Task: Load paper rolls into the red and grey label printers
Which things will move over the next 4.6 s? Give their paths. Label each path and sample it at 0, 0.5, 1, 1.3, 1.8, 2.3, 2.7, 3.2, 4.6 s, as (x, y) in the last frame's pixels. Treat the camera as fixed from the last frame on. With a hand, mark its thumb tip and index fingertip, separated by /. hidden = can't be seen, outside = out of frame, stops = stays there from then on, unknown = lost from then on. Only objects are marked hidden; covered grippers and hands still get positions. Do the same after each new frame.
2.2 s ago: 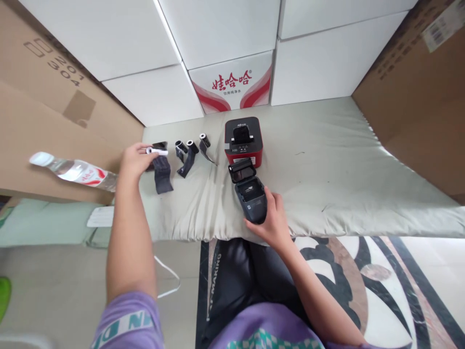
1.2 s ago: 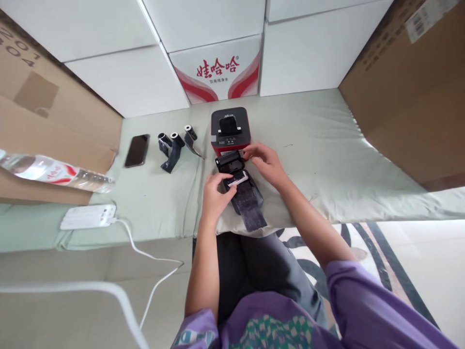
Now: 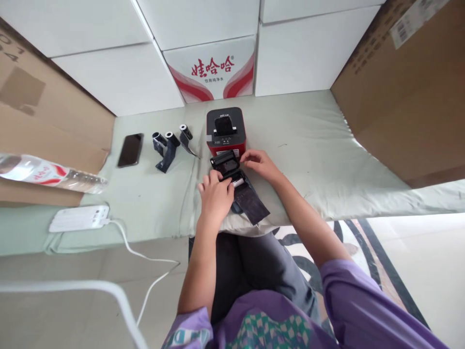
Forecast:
grey portable label printer: (232, 176) (240, 188) (236, 189) (235, 188) (235, 190) (273, 146) (261, 128) stops
thin white roll with dark paper tail: (238, 183) (249, 207) (249, 207) (249, 207) hidden hidden hidden hidden hidden
left hand: (233, 183)/(234, 182) (226, 184)/(231, 185) (232, 186)/(222, 173) (228, 186)/(220, 173) (215, 187)/(212, 175) (218, 187)/(215, 178) (218, 188)/(218, 180) (214, 175)/(213, 168) (207, 149)/(206, 132)
right hand: (245, 165)/(242, 163) (245, 160)/(244, 156) (240, 180)/(231, 172) (243, 178)/(236, 167) (232, 213)/(250, 177) (260, 159)/(281, 142) (250, 138)/(270, 120) (271, 129)/(269, 123) (227, 154)/(241, 130)

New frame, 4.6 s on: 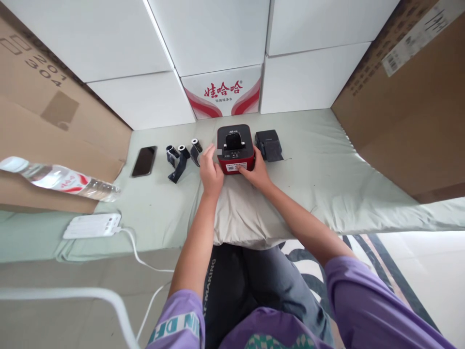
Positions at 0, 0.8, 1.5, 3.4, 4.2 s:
black paper roll: (183, 153) (183, 153) (183, 153) (183, 153) (227, 132)
thicker white roll with dark paper tail: hidden (233, 142) (233, 142) hidden (161, 155)
left hand: (217, 161)/(217, 146) (215, 159)/(223, 150) (227, 144)/(232, 144) unknown

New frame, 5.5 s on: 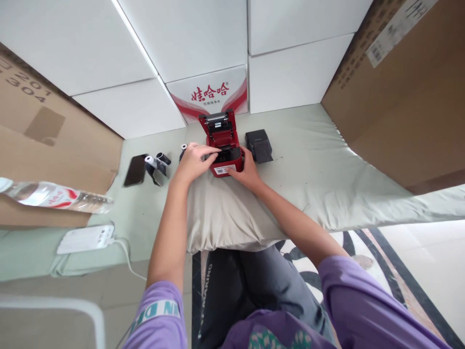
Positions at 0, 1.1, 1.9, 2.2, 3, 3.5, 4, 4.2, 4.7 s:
grey portable label printer: (259, 145) (259, 145) (259, 145) (259, 145) (256, 143) (256, 145) (258, 145) (267, 171) (240, 205)
left hand: (217, 155)/(221, 153) (213, 139)/(209, 128) (215, 142)/(213, 135) (183, 142)/(185, 142) (154, 153)/(170, 159) (149, 153)/(167, 160) (171, 149)/(185, 159) (189, 181)/(203, 183) (224, 223)/(226, 202)
right hand: (224, 169)/(238, 145) (224, 170)/(238, 146) (224, 170)/(237, 146) (228, 165)/(238, 146) (255, 163)/(253, 167) (253, 155)/(257, 139) (253, 160)/(269, 133) (256, 185)/(282, 156) (234, 220)/(256, 194)

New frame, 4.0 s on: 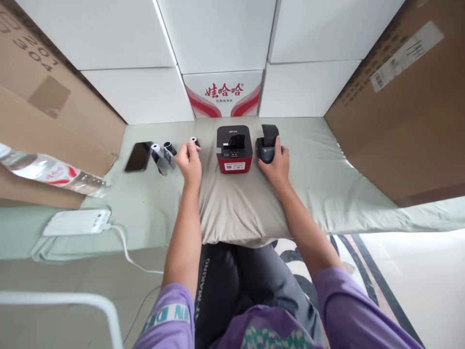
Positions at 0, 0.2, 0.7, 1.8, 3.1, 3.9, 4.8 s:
grey portable label printer: (266, 148) (274, 173) (245, 202) (241, 203) (240, 204) (243, 208) (241, 203)
thin white roll with dark paper tail: hidden hidden hidden (240, 198) (238, 199) (200, 171) (180, 149)
left hand: (187, 140)/(198, 152) (204, 172)/(215, 177) (228, 219)/(233, 198) (223, 209)/(230, 188) (234, 204)/(233, 197) (201, 177)/(196, 171) (177, 138)/(170, 133)
right hand: (260, 162)/(278, 138) (264, 184)/(292, 159) (238, 217)/(264, 193) (234, 221)/(260, 195) stops

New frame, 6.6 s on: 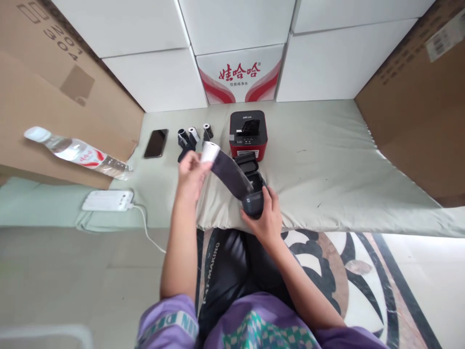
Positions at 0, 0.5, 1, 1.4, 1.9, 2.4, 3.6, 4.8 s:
thicker white roll with dark paper tail: (213, 159) (251, 179) (251, 183) (251, 183) hidden hidden hidden hidden

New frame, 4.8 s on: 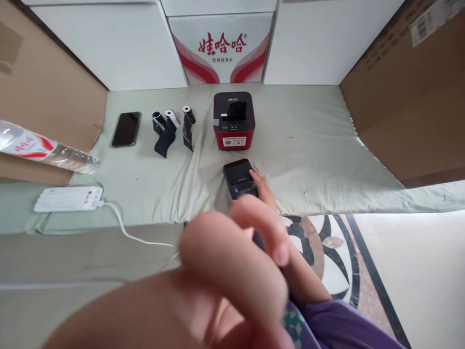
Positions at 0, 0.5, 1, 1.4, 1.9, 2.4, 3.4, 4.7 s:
grey portable label printer: (240, 180) (240, 182) (240, 179) (241, 182) (240, 180) (241, 180) (277, 119) (277, 119)
right hand: (236, 200)/(250, 170) (234, 202)/(249, 170) (234, 201)/(249, 170) (249, 197)/(252, 167) (244, 168)/(241, 160) (237, 197)/(256, 169) (245, 132)/(260, 107) (246, 133)/(253, 114)

